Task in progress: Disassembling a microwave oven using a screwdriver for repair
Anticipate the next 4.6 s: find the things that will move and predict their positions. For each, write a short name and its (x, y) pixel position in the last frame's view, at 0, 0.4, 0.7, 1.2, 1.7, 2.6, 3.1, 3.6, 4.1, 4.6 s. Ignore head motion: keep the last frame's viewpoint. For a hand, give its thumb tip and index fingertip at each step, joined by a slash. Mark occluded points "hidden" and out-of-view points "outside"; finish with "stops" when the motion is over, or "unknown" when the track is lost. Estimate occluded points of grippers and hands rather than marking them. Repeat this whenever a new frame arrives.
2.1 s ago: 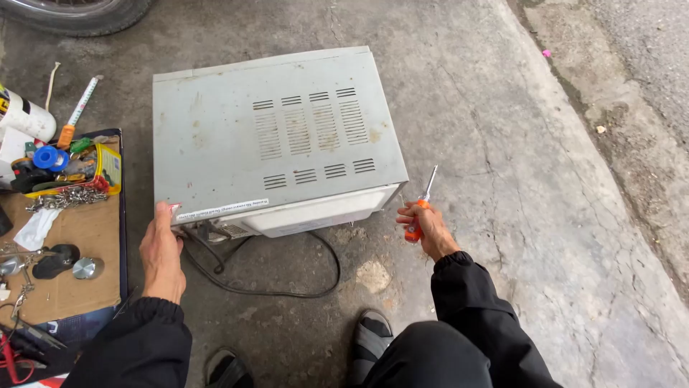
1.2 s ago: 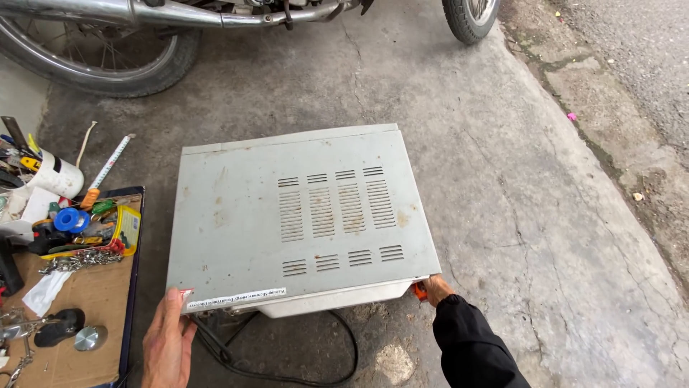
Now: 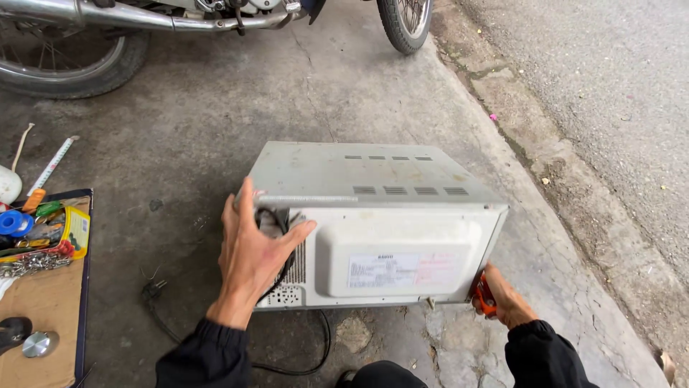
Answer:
grey-white microwave oven: (371, 226) (381, 219) stops
orange-handled screwdriver: (483, 293) (489, 272) (490, 272) (512, 384) (535, 349) (539, 323) (545, 313) (538, 309) (520, 280) (515, 273)
left hand: (314, 229)/(247, 177) (326, 181)/(285, 148) (327, 170)/(284, 134) (322, 167)/(276, 134) (326, 164)/(280, 134) (333, 161)/(287, 131) (333, 165)/(289, 132) (333, 168)/(287, 133) (333, 168)/(283, 134) (330, 171)/(282, 138)
right hand: (487, 253)/(475, 294) (488, 235)/(483, 269) (491, 243)/(485, 259) outside/(494, 376) (534, 369)/(533, 345) (542, 339)/(543, 329) (561, 320)/(544, 310) (557, 308)/(541, 309) (530, 291)/(520, 271) (537, 285)/(528, 268)

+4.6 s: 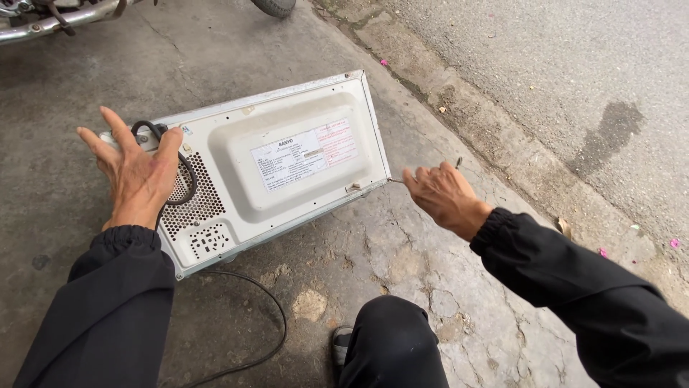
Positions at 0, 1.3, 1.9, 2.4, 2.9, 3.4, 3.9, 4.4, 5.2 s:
grey-white microwave oven: (264, 172) (271, 174) (270, 169) (276, 169) (279, 171) (282, 171) (281, 162) (285, 159) (274, 163)
orange-handled screwdriver: (409, 183) (391, 200) (390, 197) (391, 199) (392, 203) (392, 201) (390, 227) (402, 233) (404, 225)
left hand: (178, 132)/(108, 110) (179, 139)/(99, 117) (157, 132)/(86, 119) (133, 142)/(81, 138) (129, 142)/(96, 132) (139, 135)/(115, 126) (142, 106)/(141, 102) (156, 84)/(135, 81) (352, 131)/(316, 96)
right hand: (428, 188)/(418, 175) (394, 173)/(385, 185) (388, 171)/(386, 185) (392, 176)/(391, 187) (392, 175)/(388, 186) (394, 173)/(390, 188) (395, 203)/(386, 221) stops

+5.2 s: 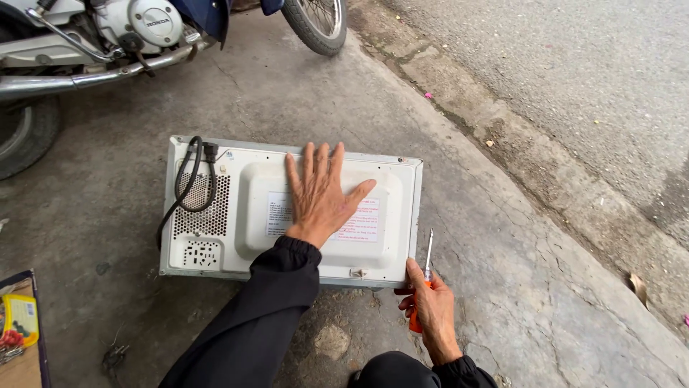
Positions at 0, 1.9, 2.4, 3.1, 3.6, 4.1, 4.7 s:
grey-white microwave oven: (293, 212) (234, 265) (265, 264) (259, 286) stops
orange-handled screwdriver: (424, 287) hidden hidden (271, 300) outside outside outside
left hand: (371, 185)/(340, 146) (88, 382)/(128, 342) (114, 369)/(150, 348) outside unknown

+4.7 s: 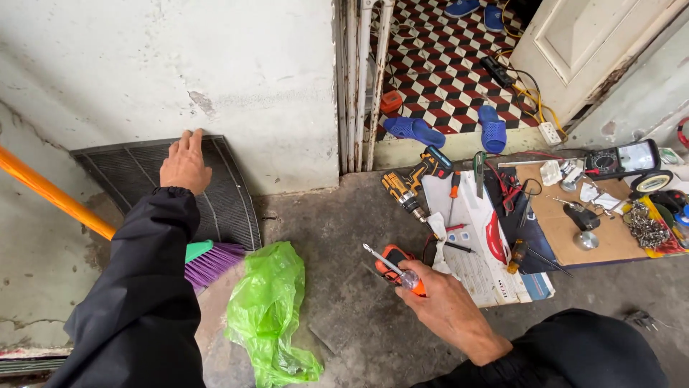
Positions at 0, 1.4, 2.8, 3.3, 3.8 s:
orange-handled screwdriver: (410, 280) (418, 282) outside outside outside
black ribbed rubber mat: (183, 196) (188, 194) hidden outside outside
left hand: (202, 173)/(198, 129) (190, 152)/(184, 142) unknown
right hand: (403, 295)/(404, 268) (411, 295)/(411, 269) outside outside outside

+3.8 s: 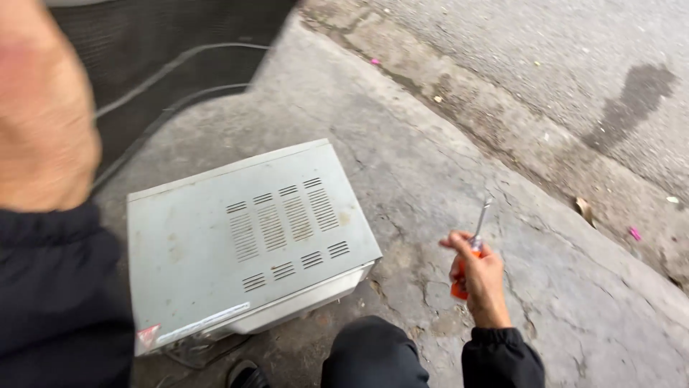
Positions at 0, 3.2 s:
orange-handled screwdriver: (472, 252) (391, 242)
black ribbed rubber mat: (167, 65) (344, 186)
left hand: (0, 47)/(14, 53) (158, 301)/(139, 277)
right hand: (457, 238)/(454, 237) (379, 233)/(384, 240)

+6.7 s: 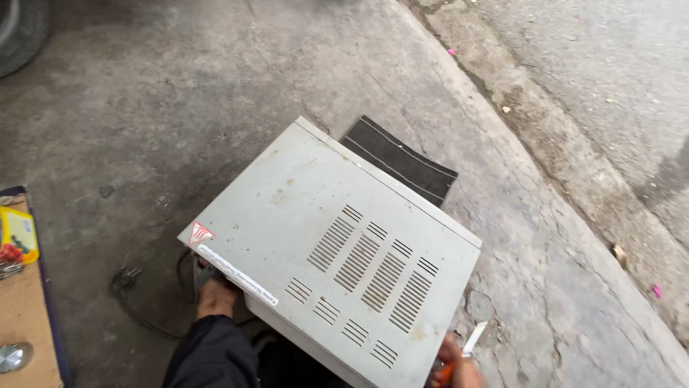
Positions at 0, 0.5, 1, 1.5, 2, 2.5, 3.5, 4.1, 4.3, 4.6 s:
grey-white microwave oven: (334, 253) (325, 255) (390, 201) (411, 162) (409, 163) (411, 170) stops
orange-handled screwdriver: (452, 366) (495, 302) (545, 227) (553, 167) (533, 168) (591, 204) (636, 266) (590, 241) (583, 239) (580, 239)
left hand: (359, 182)/(366, 204) (201, 227)/(223, 234) (267, 157)/(269, 175) (294, 125)/(290, 129) (293, 110)/(291, 116) (322, 153)/(309, 138) (550, 268)/(550, 263) (523, 258)/(518, 252) (516, 255)/(512, 250) (513, 255)/(508, 250)

